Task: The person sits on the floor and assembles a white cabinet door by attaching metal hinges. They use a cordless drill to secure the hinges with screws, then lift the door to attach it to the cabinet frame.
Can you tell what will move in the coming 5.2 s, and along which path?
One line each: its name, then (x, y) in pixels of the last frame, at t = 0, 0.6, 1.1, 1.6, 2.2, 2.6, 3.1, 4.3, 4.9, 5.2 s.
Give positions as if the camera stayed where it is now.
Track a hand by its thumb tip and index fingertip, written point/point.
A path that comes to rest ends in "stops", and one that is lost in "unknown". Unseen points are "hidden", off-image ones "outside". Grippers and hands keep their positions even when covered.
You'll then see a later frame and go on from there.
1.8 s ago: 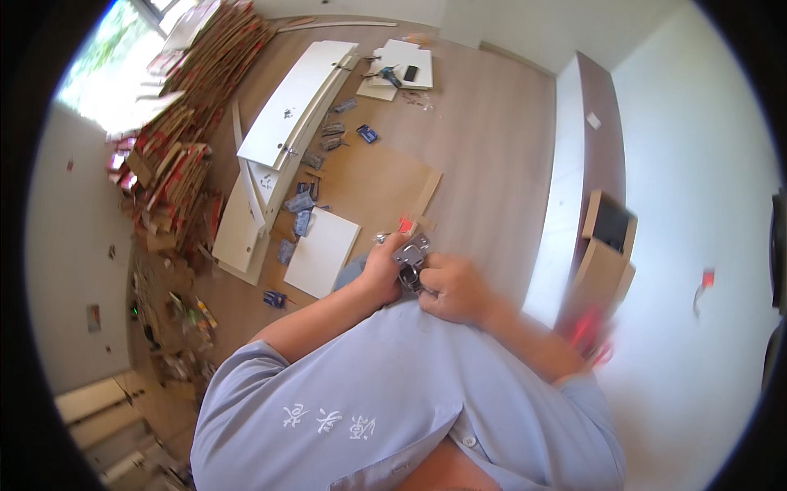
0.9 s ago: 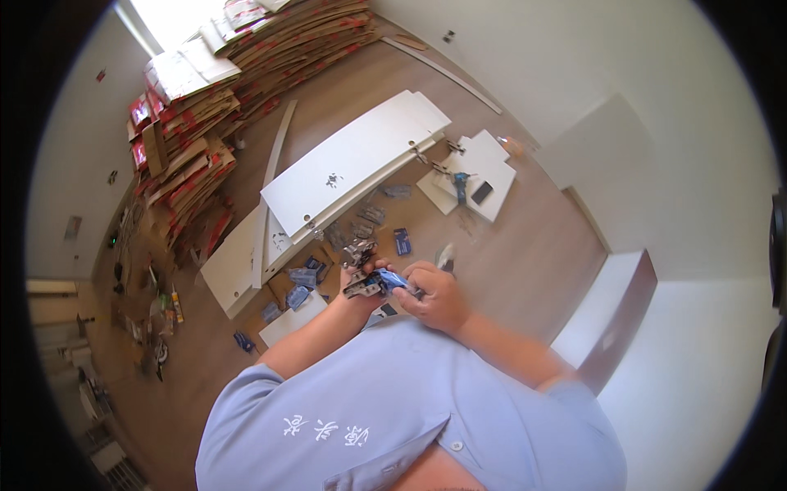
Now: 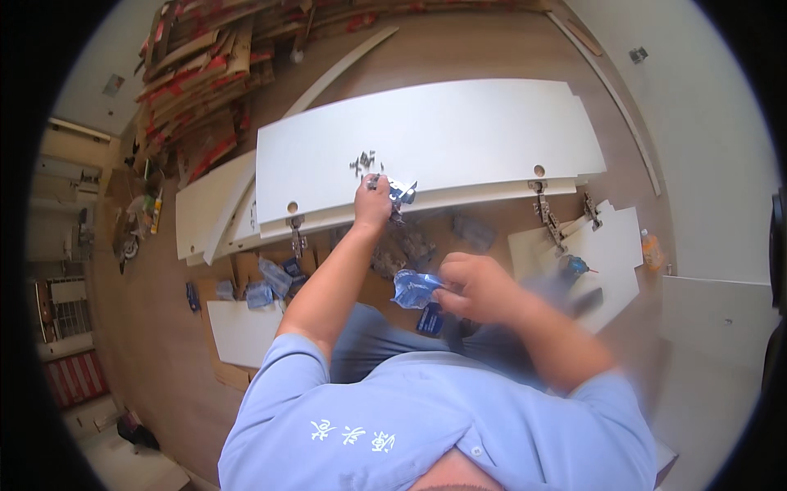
metal cabinet hinge: (401, 191) (434, 153) stops
metal cabinet hinge: (396, 209) (420, 171) (415, 167) stops
small shiny metal fitting: hidden (415, 151) (395, 138) (398, 146) stops
blue plastic bag: (417, 288) (455, 210) (407, 239) (416, 307) (335, 306) (240, 249) (305, 354) hidden hidden hidden
left hand: (383, 175)/(385, 180) (422, 148)/(412, 141) (409, 141)/(403, 131) (412, 285)/(430, 264) (328, 301)/(332, 300) (239, 246)/(244, 244) (291, 352)/(282, 341) (393, 99)/(385, 106) stops
right hand: (443, 295)/(455, 289) (472, 253)/(486, 252) (434, 263)/(444, 255) (441, 306)/(450, 294) (425, 301)/(430, 278) (424, 320)/(422, 294) (452, 312)/(441, 277) (509, 120)/(508, 104) (428, 84)/(426, 80) (416, 94)/(415, 93)

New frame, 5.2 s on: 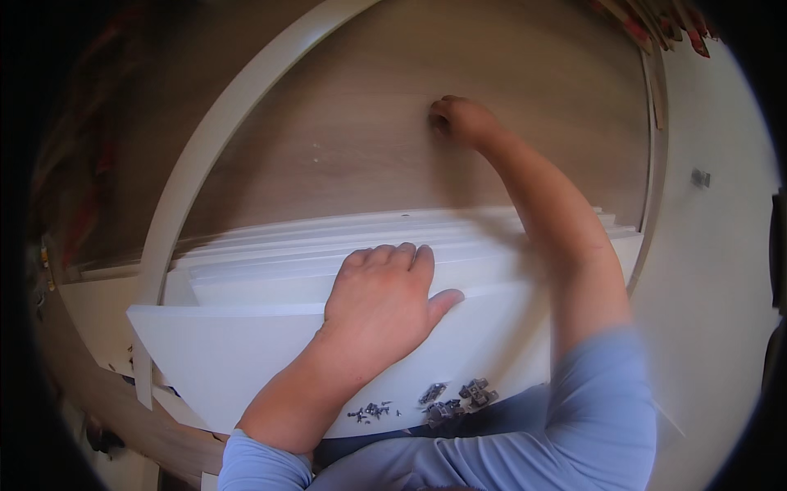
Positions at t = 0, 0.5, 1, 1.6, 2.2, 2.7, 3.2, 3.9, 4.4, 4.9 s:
metal cabinet hinge: (477, 393) (477, 393) (477, 393) (477, 393) (477, 393) (475, 379) outside outside (261, 427) (262, 423)
left hand: (448, 298)/(420, 257) (446, 300)/(424, 252) (445, 288)/(418, 252) (287, 343)/(291, 316) (337, 450)/(337, 444) (374, 448)/(375, 440) outside/(411, 489) outside (245, 414)/(258, 409) (248, 403)/(262, 409)
right hand: (440, 125)/(437, 117) (584, 183)/(588, 180) (576, 287)/(578, 286) (586, 263)/(588, 253) (426, 384)/(421, 365) (477, 367)/(471, 355) outside outside outside outside

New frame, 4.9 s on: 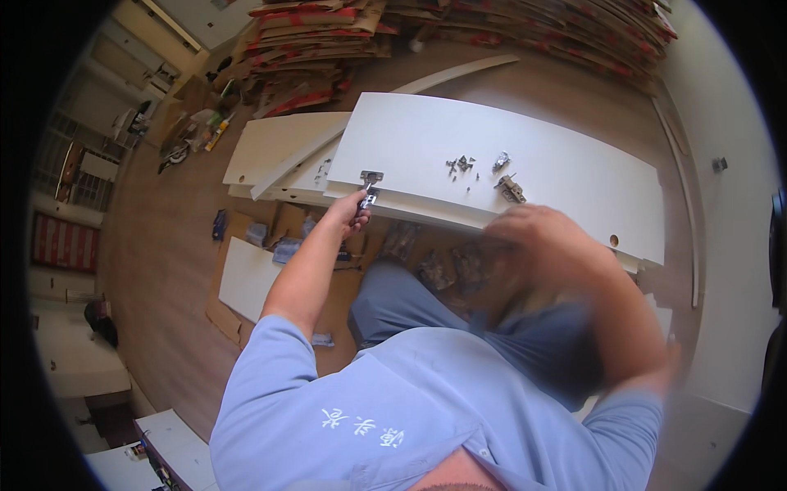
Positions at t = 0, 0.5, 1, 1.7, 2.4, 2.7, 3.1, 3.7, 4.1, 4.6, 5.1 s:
metal cabinet hinge: (510, 189) (509, 187) (473, 252) (435, 325) (618, 240) (611, 244) stops
left hand: (363, 190)/(365, 207) (401, 285)/(393, 288) (488, 266)/(488, 256) (425, 347)/(453, 320) (465, 276)/(470, 259) (421, 278)/(426, 273) (443, 278)/(448, 273) (370, 186)/(369, 171) (369, 197)/(371, 179) (369, 199)/(369, 181) (435, 179)/(437, 152)
right hand: (504, 262)/(495, 231) (512, 199)/(520, 192) (500, 268)/(495, 251) (467, 335)/(434, 302) (615, 255)/(614, 237) (608, 257)/(610, 243) (607, 257)/(611, 241) (612, 258)/(618, 242) (611, 258)/(616, 241) (608, 259)/(615, 242) (618, 317)/(624, 313)

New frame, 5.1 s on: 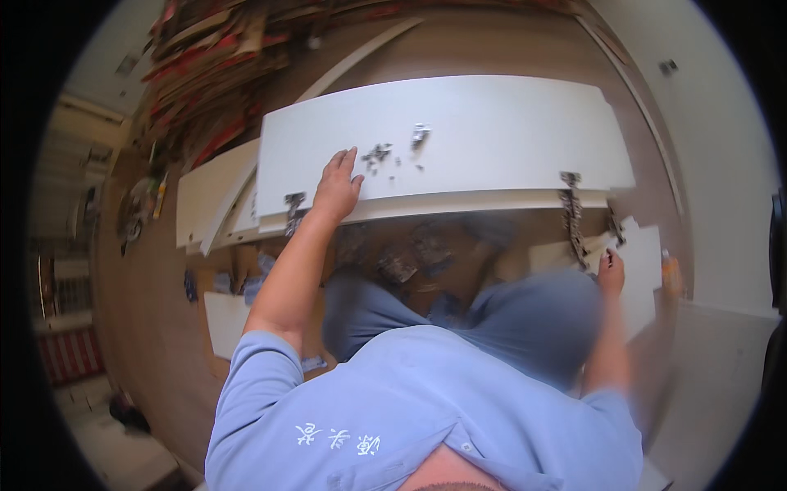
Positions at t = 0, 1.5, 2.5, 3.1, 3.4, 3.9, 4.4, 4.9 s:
teal cordless drill: hidden (575, 204) (560, 210) (635, 235) (628, 222) (620, 219) (624, 220) (608, 198)
left hand: (358, 177)/(352, 149) (388, 179)/(399, 173) (473, 213)/(475, 204) (538, 202)/(547, 177) (556, 198)/(565, 185) stops
right hand: (601, 254)/(606, 248) (563, 240)/(564, 201) (562, 247)/(552, 223) (626, 258)/(630, 242) (624, 245)/(624, 234) (620, 242)/(618, 230) (620, 240)/(617, 235) (625, 221)/(623, 220)

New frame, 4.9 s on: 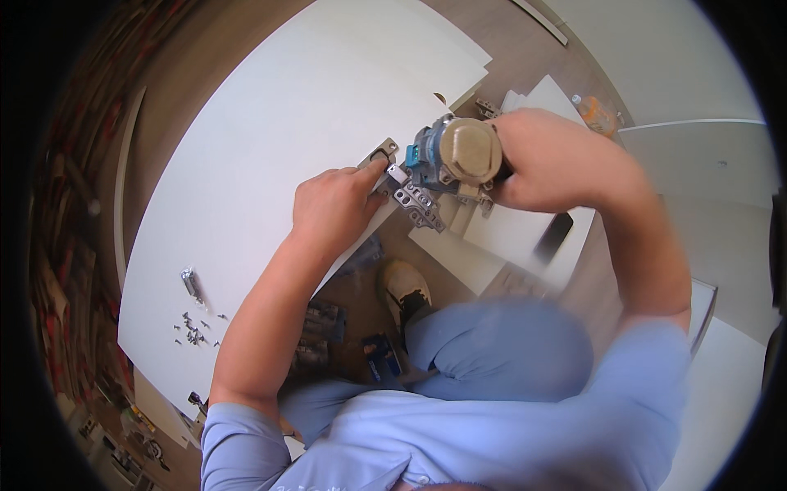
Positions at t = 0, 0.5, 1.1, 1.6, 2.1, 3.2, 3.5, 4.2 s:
teal cordless drill: (455, 156) (450, 150) (407, 320) (433, 302) (472, 196) (466, 185) stops
left hand: (379, 198)/(382, 165) (368, 211)/(367, 172) (297, 306)/(308, 294) (340, 303)/(354, 293) (373, 294)/(381, 273) (359, 309)/(371, 300) (357, 308)/(371, 302) (354, 311)/(370, 308)
right hand: (508, 178)/(503, 171) (501, 180)/(489, 155) (440, 360)/(422, 331) (468, 342)/(447, 313) (489, 244)/(482, 218) (484, 228)/(474, 210) stops

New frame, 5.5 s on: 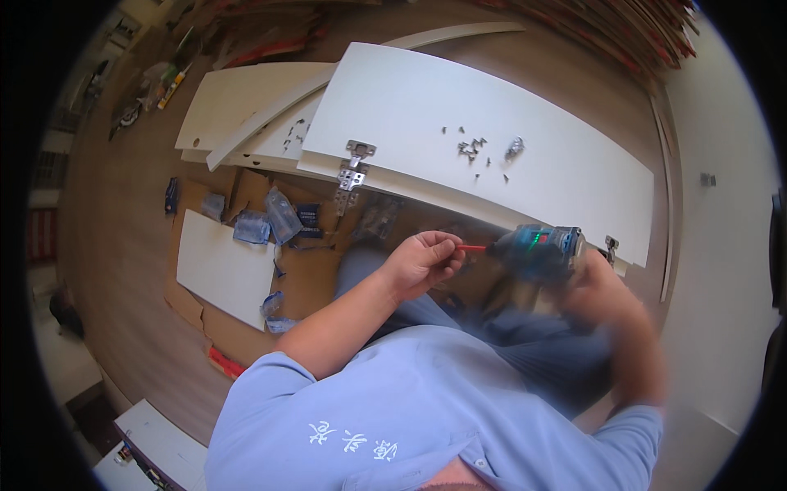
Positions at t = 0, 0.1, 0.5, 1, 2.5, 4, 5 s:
teal cordless drill: (539, 255) (522, 247) (456, 184) (419, 178) (367, 144) (400, 181) (395, 158)
left hand: (447, 240)/(457, 241) (432, 235)/(443, 237) (353, 224)/(353, 225) (329, 199)/(344, 172) (332, 190)/(340, 169) (326, 185)/(341, 174) (332, 221)/(334, 228)
right hand: (547, 294)/(541, 272) (527, 283)/(521, 261) (456, 222)/(454, 208) (428, 206)/(427, 194) (395, 166)/(403, 160) (405, 217)/(397, 201) (401, 185)/(404, 174)

